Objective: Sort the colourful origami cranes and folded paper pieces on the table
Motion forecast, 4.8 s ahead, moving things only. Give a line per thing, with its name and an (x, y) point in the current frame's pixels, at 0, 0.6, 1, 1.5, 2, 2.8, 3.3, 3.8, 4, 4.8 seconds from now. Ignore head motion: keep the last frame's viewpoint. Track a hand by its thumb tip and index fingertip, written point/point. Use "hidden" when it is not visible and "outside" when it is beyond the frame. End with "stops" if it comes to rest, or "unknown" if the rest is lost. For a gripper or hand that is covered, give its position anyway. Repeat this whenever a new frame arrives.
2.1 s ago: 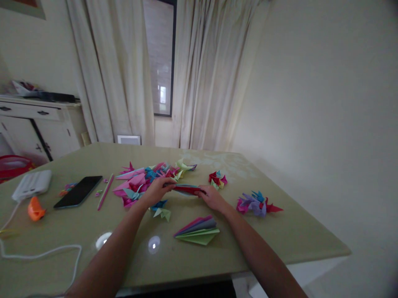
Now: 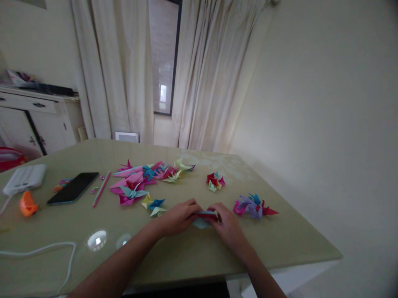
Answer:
red and light blue paper plane stack: (204, 219) (205, 224) (195, 233) (197, 242) stops
green and purple paper plane stack: (204, 214) (202, 217) (192, 225) stops
small blue origami boat: (158, 203) (158, 203) (158, 203) (158, 203) (176, 199) (181, 192) (192, 183) (214, 168) (220, 164) (213, 176)
small yellow origami boat: (147, 202) (147, 202) (147, 202) (147, 202) (149, 205) (175, 194) (188, 187) (207, 174) (213, 171) (218, 180)
small pale green origami boat: (157, 212) (157, 212) (167, 204) hidden hidden (176, 196) (188, 185) (205, 175) (210, 172) (213, 180)
pale green origami crane: (173, 176) (173, 176) (173, 176) (173, 176) (173, 176) (173, 176) (173, 176) (173, 176) (173, 176) (187, 180)
left hand: (197, 216)/(202, 219) (183, 193)/(184, 195) (164, 209)/(170, 204) (163, 177)/(167, 175) (155, 189)/(152, 193) (173, 200)/(176, 194) (188, 191)/(189, 176) (195, 184)/(191, 165) (178, 179)/(176, 167) (186, 183)/(189, 183)
right hand: (207, 218)/(208, 213) (208, 222)/(209, 227) (198, 237)/(198, 214) (182, 199)/(178, 189) (181, 206)/(180, 199) (180, 200)/(182, 197) (189, 179)/(185, 184) unknown

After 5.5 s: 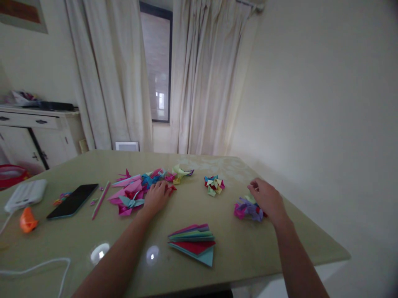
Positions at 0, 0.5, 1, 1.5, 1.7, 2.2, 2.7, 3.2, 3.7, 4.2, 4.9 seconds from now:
light pink origami crane: (167, 184) (166, 187) (196, 188) (247, 185) (248, 192) (251, 192) stops
small red origami boat: (172, 189) (172, 191) (175, 193) (178, 195) (182, 194) (193, 195) (209, 180) (203, 186) stops
small yellow origami boat: (177, 180) (177, 180) (177, 180) (177, 180) (177, 180) (177, 180) (177, 180) (176, 180) (192, 191) (216, 180) (215, 182)
magenta origami crane: (170, 177) (170, 177) (170, 177) (170, 177) (170, 177) (170, 177) (170, 177) (170, 177) (170, 177) (170, 177) (203, 186)
pale green paper pinwheel: (181, 172) (181, 172) (181, 172) (181, 172) (181, 172) (181, 172) (181, 172) (181, 172) (181, 172) (181, 172) (188, 179)
left hand: (169, 188)/(168, 186) (167, 187)/(167, 189) (192, 196)/(195, 193) (175, 196)/(178, 195) (182, 196)/(184, 193) (193, 196)/(193, 197) (175, 190)/(179, 179) (175, 188)/(177, 184) (186, 193)/(192, 192) (172, 188)/(176, 177) (184, 191)/(187, 186)
right hand: (247, 186)/(248, 188) (190, 199)/(190, 201) (196, 192)/(194, 189) (243, 183)/(245, 181) (249, 184)/(250, 181) (190, 196)/(188, 194) (212, 182)/(210, 176) (195, 194)/(193, 194) (194, 190)/(193, 186) (211, 180)/(215, 173) (202, 185)/(201, 187)

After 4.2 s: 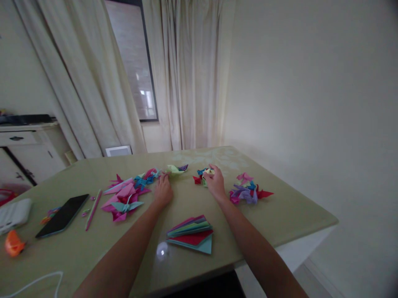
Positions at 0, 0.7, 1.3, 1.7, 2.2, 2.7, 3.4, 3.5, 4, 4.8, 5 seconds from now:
magenta origami crane: (164, 175) (195, 180) (266, 177) (262, 190) stops
pale green paper pinwheel: (175, 171) (180, 175) (180, 177) (171, 173) (178, 185) (185, 203) stops
pink paper plane: (126, 192) (126, 192) (126, 192) (126, 192) (126, 192) (123, 190) (174, 185) (179, 186) (181, 188) stops
left hand: (168, 186)/(170, 175) (178, 187)/(181, 182) (177, 186)/(179, 179) (169, 181)/(168, 177) (174, 188)/(173, 186) (128, 189)/(130, 188) (172, 187)/(168, 182) (171, 187)/(170, 182) (171, 188)/(169, 187) (177, 193)/(177, 193) (176, 193)/(177, 196)
right hand: (205, 172)/(208, 164) (195, 179)/(194, 181) (266, 173)/(270, 173) (255, 171)/(257, 170) (179, 187)/(182, 186) (190, 192)/(190, 194) (182, 189)/(182, 190) (183, 189)/(183, 190) (182, 189)/(184, 181) (185, 185)/(188, 175) (187, 185)/(189, 173)

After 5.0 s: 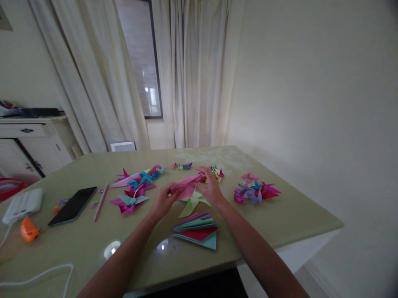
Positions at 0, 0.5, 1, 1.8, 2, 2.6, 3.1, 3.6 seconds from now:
pink paper plane: (187, 186) (198, 183) (193, 237) (214, 237) (215, 244) (193, 231) (190, 229) (199, 227)
left hand: (183, 189)/(182, 192) (186, 203)/(187, 193) (193, 227)/(198, 218) (193, 241)/(198, 224) (193, 240)/(197, 227) (192, 227)/(193, 230) stops
right hand: (193, 181)/(195, 170) (199, 173)/(198, 176) (193, 235)/(193, 236) (214, 231)/(208, 234) (215, 236)/(208, 243) (193, 233)/(195, 233) (192, 228)/(193, 230) (206, 230)/(204, 230)

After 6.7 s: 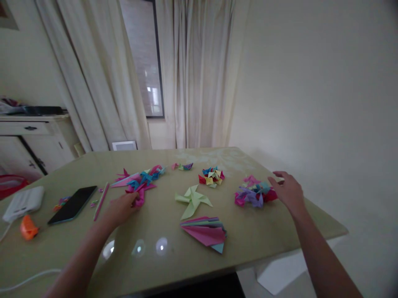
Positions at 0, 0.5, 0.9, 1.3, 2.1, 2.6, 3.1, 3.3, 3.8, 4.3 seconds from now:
small magenta origami boat: (138, 201) (187, 197) (199, 189) (213, 172) (196, 175) stops
small blue origami boat: (135, 185) (135, 185) (135, 185) (151, 187) (188, 191) (207, 173) stops
small red origami boat: (131, 190) (131, 190) (131, 190) hidden hidden (172, 192) (184, 190) (189, 189) (202, 177) hidden
magenta paper pinwheel: (141, 191) (141, 191) (141, 191) (141, 191) (141, 191) (141, 191) (141, 191) (141, 191) (144, 194) (153, 175)
left hand: (137, 206)/(137, 205) (186, 204)/(190, 187) (179, 191)/(182, 176) (146, 194)/(143, 188) (180, 201)/(184, 201) (173, 195)/(177, 182) (181, 204)/(193, 195) (177, 195)/(180, 183) (148, 197)/(148, 194) (148, 178)/(148, 173)
right hand: (270, 177)/(272, 174) (186, 204)/(184, 185) (195, 191)/(197, 189) (211, 174)/(211, 172) (185, 198)/(185, 188) (203, 173)/(207, 163) (186, 194)/(183, 192) (191, 184)/(191, 185) (201, 177)/(201, 174) (194, 183)/(194, 181)

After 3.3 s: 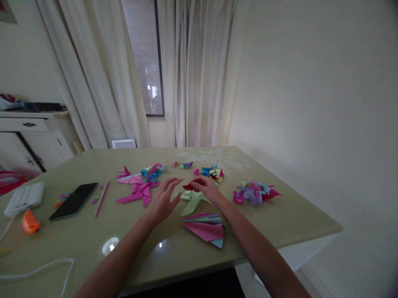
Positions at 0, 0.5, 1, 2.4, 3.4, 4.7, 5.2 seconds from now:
small red origami boat: (189, 186) (202, 175) hidden (198, 176) stops
magenta paper pinwheel: (141, 193) (145, 192) (154, 172) (190, 196) (193, 196) stops
blue origami crane: (146, 173) (146, 173) hidden (168, 185) (247, 183) (242, 182) (242, 182)
pink and light blue paper plane: (132, 179) (132, 179) (132, 179) (132, 179) hidden (193, 188) (209, 223)
left hand: (177, 193)/(181, 181) (149, 194)/(149, 191) (149, 176)/(149, 170) (171, 185)/(169, 181) unknown
right hand: (191, 182)/(191, 183) (201, 176)/(201, 172) (194, 181)/(194, 179) (190, 191)/(190, 189) (248, 173)/(249, 173) (191, 194)/(192, 187) (224, 227)/(228, 229)

